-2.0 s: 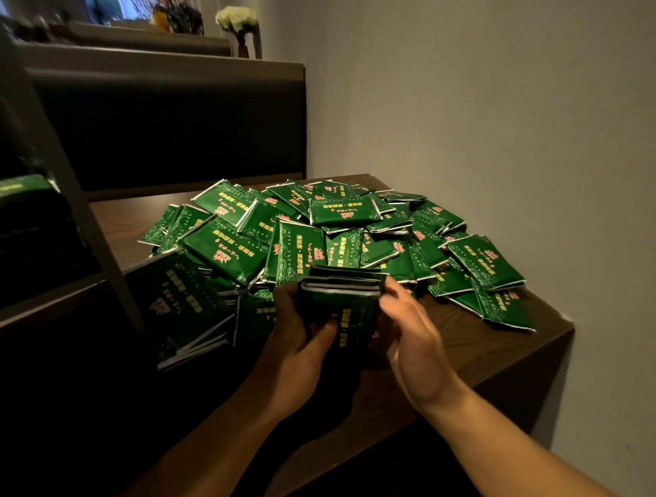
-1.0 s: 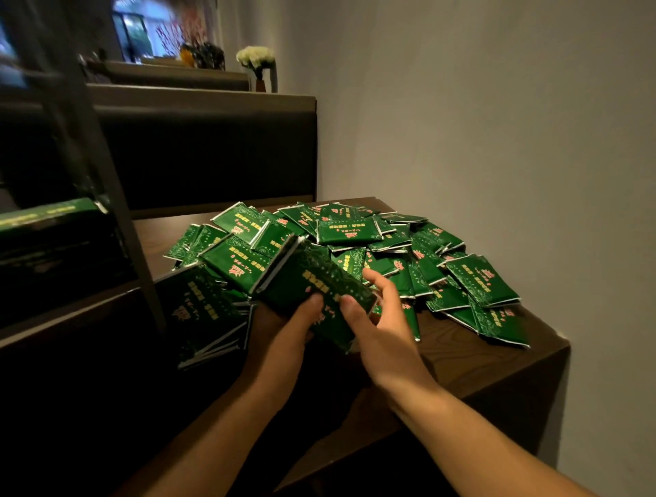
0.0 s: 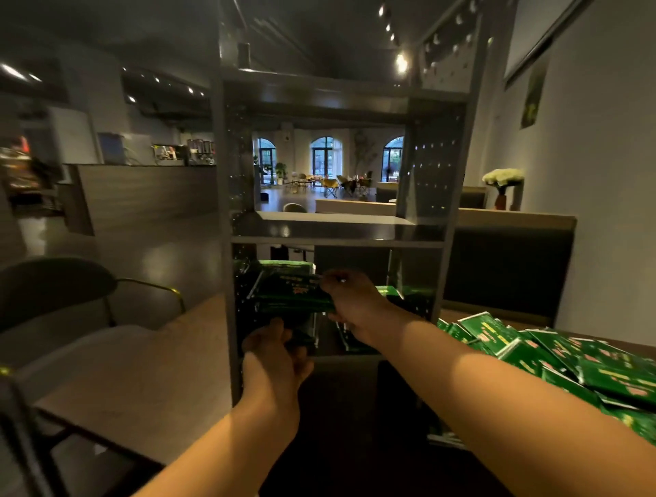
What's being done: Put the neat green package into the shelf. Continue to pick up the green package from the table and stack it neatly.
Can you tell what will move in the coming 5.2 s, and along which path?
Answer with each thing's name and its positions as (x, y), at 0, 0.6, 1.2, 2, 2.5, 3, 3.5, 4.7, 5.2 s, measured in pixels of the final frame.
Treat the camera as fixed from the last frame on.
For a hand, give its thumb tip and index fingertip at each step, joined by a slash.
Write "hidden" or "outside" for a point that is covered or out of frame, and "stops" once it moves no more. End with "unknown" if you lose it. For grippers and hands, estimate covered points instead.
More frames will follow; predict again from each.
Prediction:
stack of green packages: (292, 291) (278, 303) (278, 303) hidden hidden hidden hidden hidden hidden
stack of green packages: (573, 404) (573, 404) (573, 404) (558, 412) (561, 396) (516, 391) (526, 396) (532, 394) (536, 396)
green package: (616, 379) (616, 379) (616, 379) (616, 379) (616, 379) (616, 379) (623, 362) hidden hidden
green package: hidden hidden hidden hidden hidden hidden hidden outside (591, 354)
left hand: (276, 320)/(284, 317) (276, 331)/(277, 314) (430, 360)/(439, 347) (534, 389)/(537, 386) (538, 389)/(518, 357) (510, 370)/(503, 358) (519, 377)/(513, 364) (532, 374)/(508, 354) (533, 375)/(512, 358)
right hand: (321, 278)/(318, 275) (296, 288)/(300, 286) (461, 356)/(447, 354) (541, 400)/(578, 370) (559, 381)/(590, 337) (621, 391)/(628, 351) (632, 365)/(621, 360) outside (600, 361)/(625, 351)

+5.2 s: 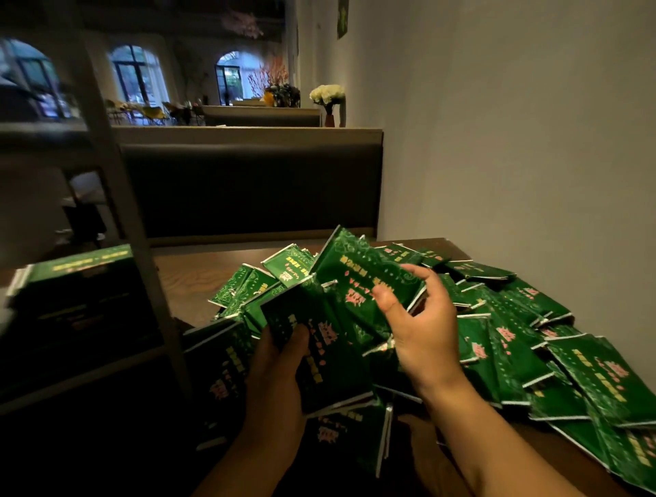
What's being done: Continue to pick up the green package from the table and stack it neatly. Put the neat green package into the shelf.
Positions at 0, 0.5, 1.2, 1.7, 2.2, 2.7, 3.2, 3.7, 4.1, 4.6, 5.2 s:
stack of green packages: (318, 346) (302, 335) (296, 340) (313, 333) (314, 327) (275, 352) outside outside outside outside hidden
green package: (366, 279) (348, 299) hidden hidden hidden hidden hidden hidden hidden hidden hidden
left hand: (307, 328)/(296, 305) (295, 321)/(276, 299) (272, 338)/(256, 303) (325, 349)/(302, 302) (326, 341)/(299, 307) (289, 329)/(269, 315) outside/(56, 383) outside outside outside (425, 379)/(450, 374)
right hand: (374, 284)/(394, 267) (340, 318)/(338, 302) (316, 341)/(319, 326) (313, 344)/(312, 315) (322, 342)/(320, 303) (306, 321)/(294, 323) (95, 468)/(86, 383) (54, 301)/(40, 243) (76, 289)/(65, 246) outside (451, 385)/(422, 345)

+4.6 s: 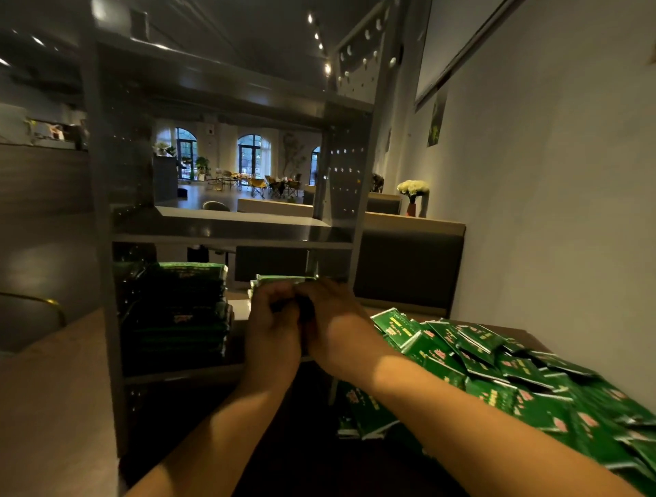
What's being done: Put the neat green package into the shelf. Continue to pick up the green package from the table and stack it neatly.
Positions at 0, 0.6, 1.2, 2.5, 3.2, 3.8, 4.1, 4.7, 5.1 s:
stack of green packages: outside outside outside outside (638, 464) (600, 457) (596, 476) (569, 465) (584, 486)
green package: hidden hidden hidden (625, 415) (536, 424) (544, 428) hidden hidden hidden
left hand: (291, 301)/(296, 281) (519, 414)/(539, 411) (578, 458)/(594, 454) (588, 454)/(579, 426) (549, 426)/(538, 420) (587, 422)/(560, 419) (585, 457)/(588, 430) (571, 441)/(508, 399) (590, 459)/(538, 413)
right hand: (302, 317)/(286, 288) (539, 426)/(516, 393) outside outside (646, 437)/(624, 418) (611, 435)/(621, 429) (609, 470)/(627, 442) outside outside

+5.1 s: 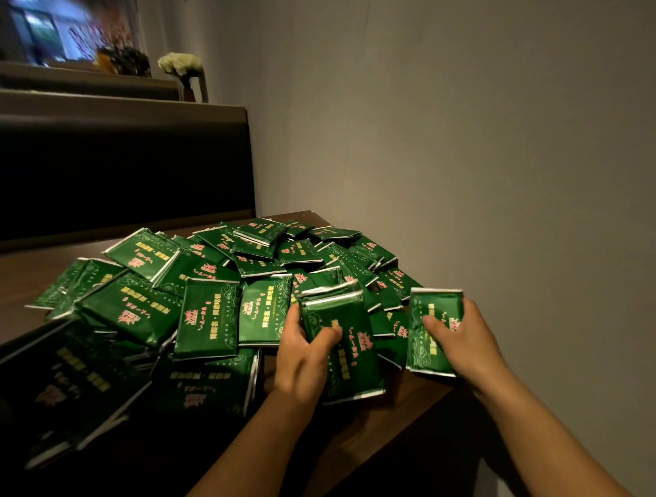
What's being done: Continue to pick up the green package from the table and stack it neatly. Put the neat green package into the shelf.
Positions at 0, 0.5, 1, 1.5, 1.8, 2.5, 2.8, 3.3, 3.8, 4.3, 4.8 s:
stack of green packages: (343, 344) (367, 344) (365, 346) (343, 319) (319, 298) outside outside outside outside outside hidden
green package: (435, 331) (371, 349) hidden hidden hidden hidden hidden hidden hidden hidden hidden
left hand: (344, 322)/(305, 295) (369, 346)/(343, 295) (372, 353)/(359, 319) (337, 314)/(329, 304) (268, 287)/(282, 292) outside unknown
right hand: (425, 314)/(437, 298) (396, 319)/(369, 306) (396, 321)/(363, 308) (358, 317)/(371, 287) (333, 284)/(332, 284) outside outside outside outside (165, 329)/(141, 306) (283, 313)/(273, 300)

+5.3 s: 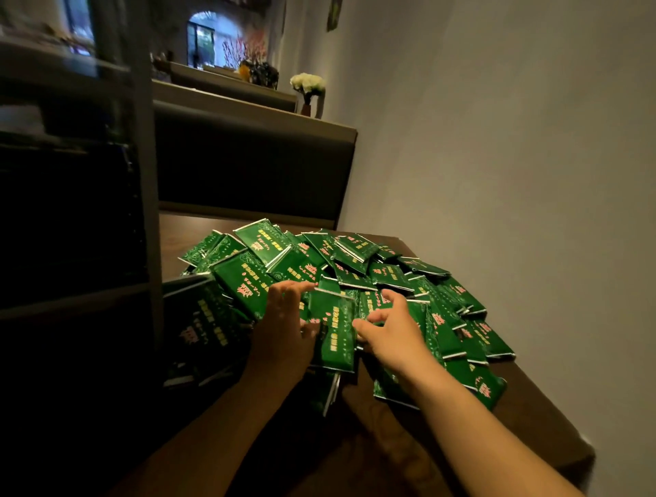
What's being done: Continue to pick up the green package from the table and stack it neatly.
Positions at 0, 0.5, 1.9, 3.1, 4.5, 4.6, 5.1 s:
stack of green packages: (330, 329) (338, 332) (333, 314) (327, 306) (333, 315) (332, 315) (321, 295)
green package: (410, 319) (410, 319) (411, 323) (406, 294) hidden hidden hidden
left hand: (311, 323)/(311, 287) (326, 321)/(312, 285) (337, 318)/(335, 294) (331, 312)/(327, 288) (324, 330)/(327, 298) (324, 329)/(325, 296) (322, 301)/(304, 287)
right hand: (353, 317)/(381, 287) (342, 322)/(361, 302) (392, 332)/(440, 299) (398, 302)/(395, 303) (310, 343)/(317, 330) (313, 340)/(324, 316) (345, 300)/(379, 270)

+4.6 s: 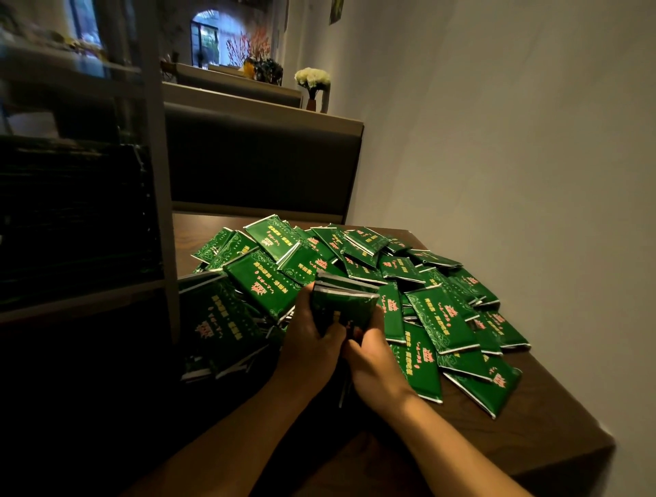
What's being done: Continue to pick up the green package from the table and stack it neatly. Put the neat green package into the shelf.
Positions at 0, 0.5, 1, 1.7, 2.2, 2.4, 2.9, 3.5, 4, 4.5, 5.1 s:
stack of green packages: (344, 307) (332, 288) (210, 267) outside outside outside outside hidden hidden hidden hidden
green package: (390, 313) (390, 313) (390, 313) (390, 313) (390, 313) (390, 313) (390, 313) (381, 310) (399, 308) (417, 321) (364, 340)
small stack of green packages: hidden (321, 389) (321, 389) (321, 389) (321, 389) (321, 389) (321, 389) (321, 389) (322, 378) (324, 390) (329, 340)
left hand: (337, 322)/(337, 289) (334, 294)/(316, 280) (173, 265)/(182, 271) outside outside outside (207, 297)/(215, 289) (342, 343)/(353, 337) (330, 387)/(339, 333) (346, 385)/(331, 326) (325, 309)/(340, 301)
right hand: (326, 333)/(336, 309) (357, 292)/(390, 262) (252, 258)/(239, 250) outside outside outside (248, 283)/(231, 286) (388, 307)/(400, 298) (405, 307)/(400, 301) (419, 328)/(410, 322) (371, 351)/(368, 328)

